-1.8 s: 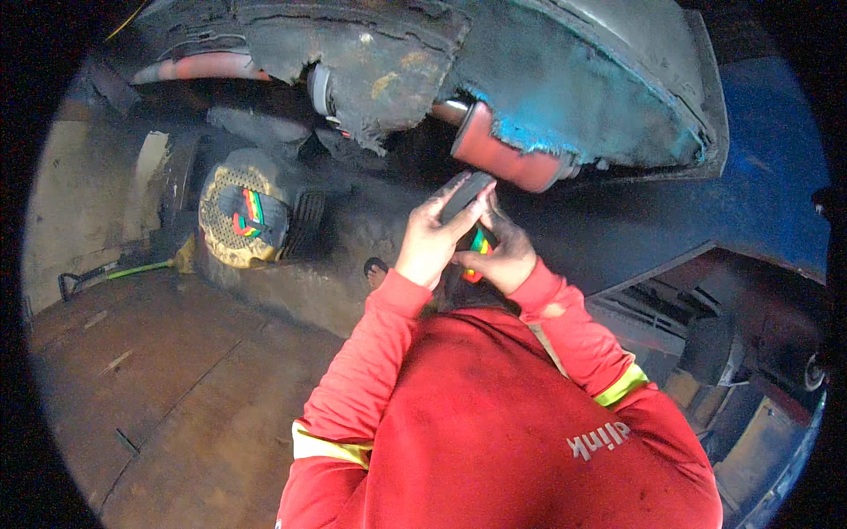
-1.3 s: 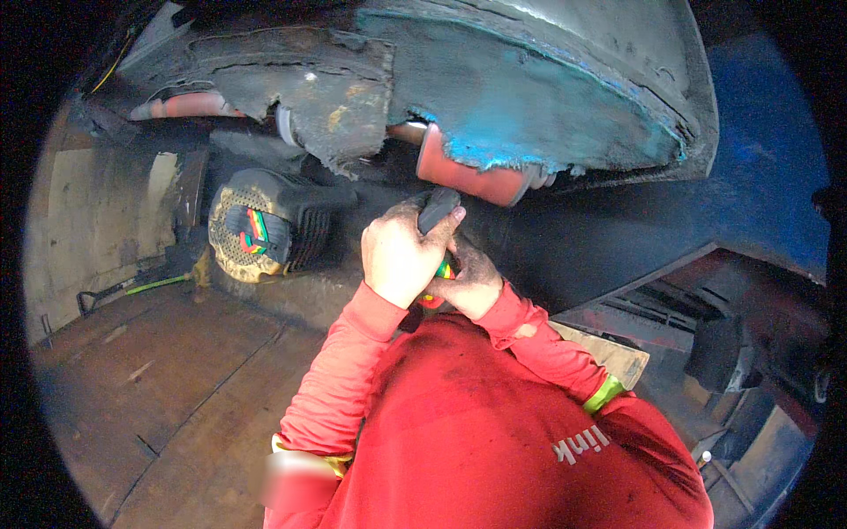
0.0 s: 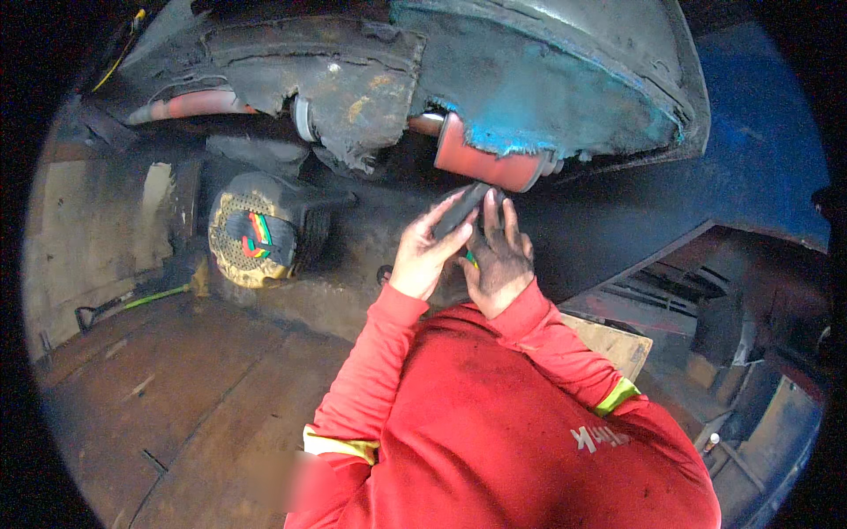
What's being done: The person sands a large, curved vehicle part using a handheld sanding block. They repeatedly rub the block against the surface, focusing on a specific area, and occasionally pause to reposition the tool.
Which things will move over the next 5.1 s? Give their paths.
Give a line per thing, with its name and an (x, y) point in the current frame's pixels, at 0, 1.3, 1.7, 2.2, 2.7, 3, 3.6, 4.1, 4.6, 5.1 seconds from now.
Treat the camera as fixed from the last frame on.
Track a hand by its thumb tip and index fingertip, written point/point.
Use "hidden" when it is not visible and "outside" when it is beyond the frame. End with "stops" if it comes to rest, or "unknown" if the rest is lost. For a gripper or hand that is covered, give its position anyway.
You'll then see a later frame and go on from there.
black flip-flop with red, yellow and green straps: (462, 227) (450, 230) (463, 224) (439, 224) (449, 218) (445, 222) (449, 216) (451, 202) (174, 308) hidden
left hand: (470, 221)/(465, 193) (465, 217)/(440, 216) (477, 196)/(451, 210) (464, 224)/(434, 220) (478, 206)/(444, 218) (469, 220)/(443, 222) (464, 237)/(447, 207) (469, 212)/(454, 205) (104, 324)/(103, 301) unknown
right hand: (465, 265)/(470, 216) (445, 266)/(442, 217) (451, 258)/(457, 211) (437, 268)/(433, 222) (443, 263)/(440, 210) (444, 273)/(443, 220) (434, 267)/(433, 234) (447, 265)/(439, 212) (430, 316)/(418, 292) (473, 312)/(478, 274)

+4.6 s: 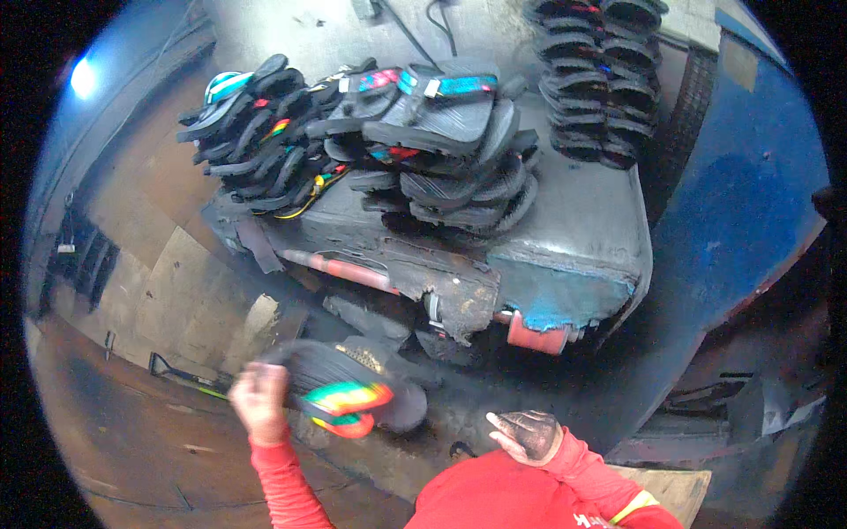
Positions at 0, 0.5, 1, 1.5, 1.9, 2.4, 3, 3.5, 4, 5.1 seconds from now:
black flip-flop with red, yellow and green straps: (337, 387) (325, 108) (410, 39) hidden hidden hidden hidden hidden hidden hidden
black flip-flop with red, yellow and green straps: (363, 384) (363, 384) (363, 384) (363, 384) (363, 384) (363, 384) (355, 383) (379, 405) (529, 389) (522, 372)
left hand: (282, 370)/(277, 360) (219, 165)/(228, 142) (338, 24)/(339, 30) (233, 174)/(247, 162) (392, 423)/(386, 411) (388, 400)/(388, 395) (381, 386)/(379, 381) (377, 397)/(377, 382) (517, 388)/(510, 382) (524, 373)/(511, 371)
right hand: (499, 439)/(493, 419) (526, 427)/(529, 400) (578, 488)/(587, 480) (586, 510)/(589, 507) (585, 435)/(562, 448) (582, 435)/(550, 448) (556, 465)/(559, 439) (543, 457)/(541, 423) (491, 419)/(513, 386) (492, 407)/(512, 373)

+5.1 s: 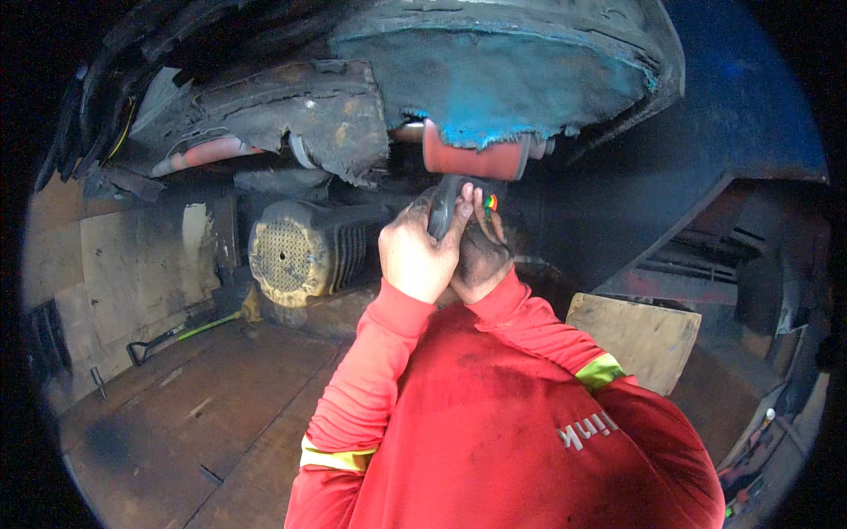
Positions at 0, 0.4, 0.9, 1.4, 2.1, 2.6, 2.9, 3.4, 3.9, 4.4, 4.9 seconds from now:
black flip-flop with red, yellow and green straps: (459, 206) (471, 206) (467, 206) (446, 225) (451, 211) (438, 222) (437, 205) (442, 215) (432, 271) (436, 276) (449, 260)
left hand: (465, 203)/(446, 201) (476, 197)/(460, 198) (476, 212)/(459, 207) (447, 250)/(419, 220) (461, 234)/(440, 203) (444, 269)/(426, 242) (431, 253)/(412, 221) (445, 267)/(425, 241) (429, 343)/(400, 301) (467, 249)/(453, 194) (473, 257)/(460, 190)
right hand: (436, 252)/(452, 201) (444, 246)/(461, 197) (445, 245)/(454, 201) (449, 264)/(449, 229) (472, 189)/(452, 190) (459, 204)/(442, 195) (459, 188)/(442, 191) (466, 193)/(453, 183) (446, 274)/(475, 184) (454, 270)/(465, 191) (461, 269)/(475, 193)

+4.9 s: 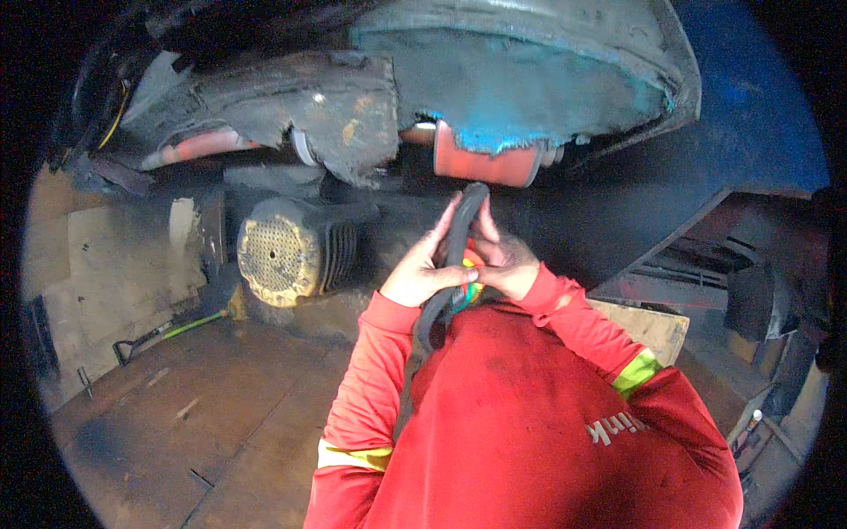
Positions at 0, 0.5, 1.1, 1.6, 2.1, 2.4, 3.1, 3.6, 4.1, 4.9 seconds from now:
black flip-flop with red, yellow and green straps: (453, 267) (458, 265) (474, 260) (477, 253) (457, 257) (462, 263) (477, 226) (461, 242) (483, 237) (469, 222)
left hand: (476, 265)/(463, 196) (482, 211)/(475, 214) (492, 217)/(476, 193) (499, 197)/(491, 192) (477, 205)/(457, 212) (480, 205)/(469, 227) (487, 224)/(468, 201) (469, 208)/(460, 205) (490, 201)/(478, 206) (483, 206)/(463, 219)
right hand: (461, 275)/(476, 198) (459, 269)/(450, 217) (476, 265)/(464, 227) (480, 241)/(473, 192) (454, 271)/(447, 229) (465, 271)/(449, 226) (479, 238)/(472, 202) (454, 275)/(451, 241) (478, 254)/(473, 222) (465, 255)/(462, 221)

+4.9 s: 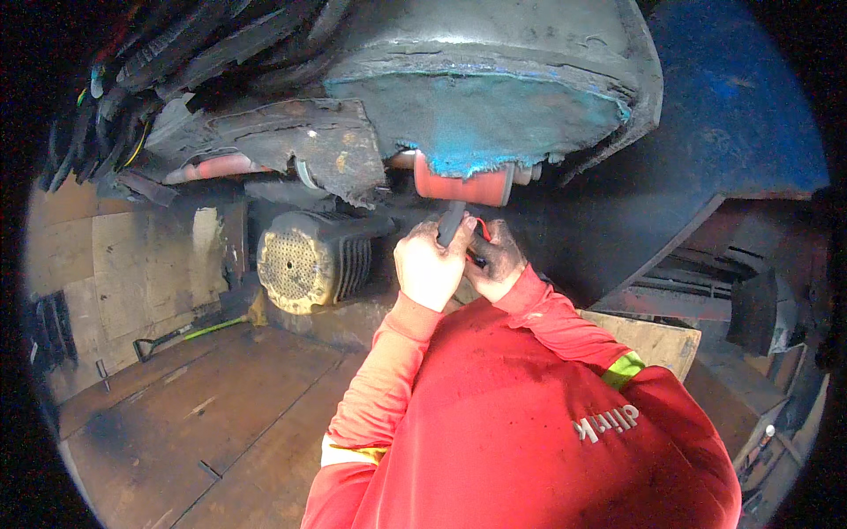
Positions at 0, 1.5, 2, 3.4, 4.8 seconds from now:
black flip-flop with red, yellow and green straps: (462, 238) (470, 230) (454, 241) (433, 235) (432, 267)
left hand: (471, 223)/(454, 235) (476, 227)/(465, 223) (441, 262)/(427, 239) (422, 255)/(409, 265) (415, 304)/(409, 307)
right hand: (460, 268)/(457, 237) (466, 257)/(465, 226) (508, 219)/(491, 215) (467, 226)/(437, 222) (464, 236)/(448, 220)

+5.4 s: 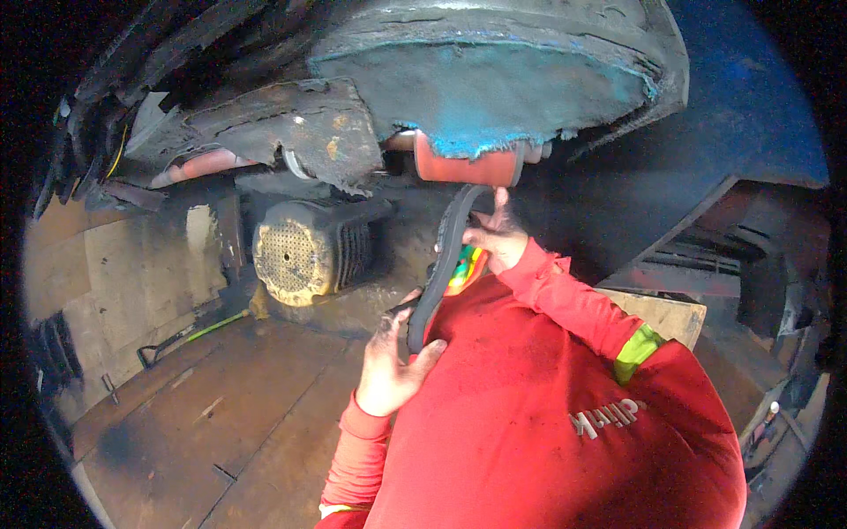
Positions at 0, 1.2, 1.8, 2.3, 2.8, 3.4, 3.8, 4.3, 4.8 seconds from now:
black flip-flop with red, yellow and green straps: (445, 267) (454, 254) (480, 231) (450, 249) (489, 232) (469, 265) (465, 270) (483, 259) (469, 261)
left hand: (439, 342)/(417, 300) (478, 273)/(446, 212) (485, 231)/(478, 203) (453, 242)/(441, 203) (487, 220)/(480, 198) (472, 256)/(451, 213) (460, 238)/(454, 205) (472, 233)/(467, 194) (464, 254)/(450, 209)
right hand: (465, 234)/(460, 194) (466, 218)/(462, 187) (486, 180)/(469, 172) (464, 206)/(447, 197) (499, 185)/(479, 177) (471, 219)/(464, 189) (469, 208)/(454, 199) (483, 197)/(470, 194) (468, 220)/(467, 189)

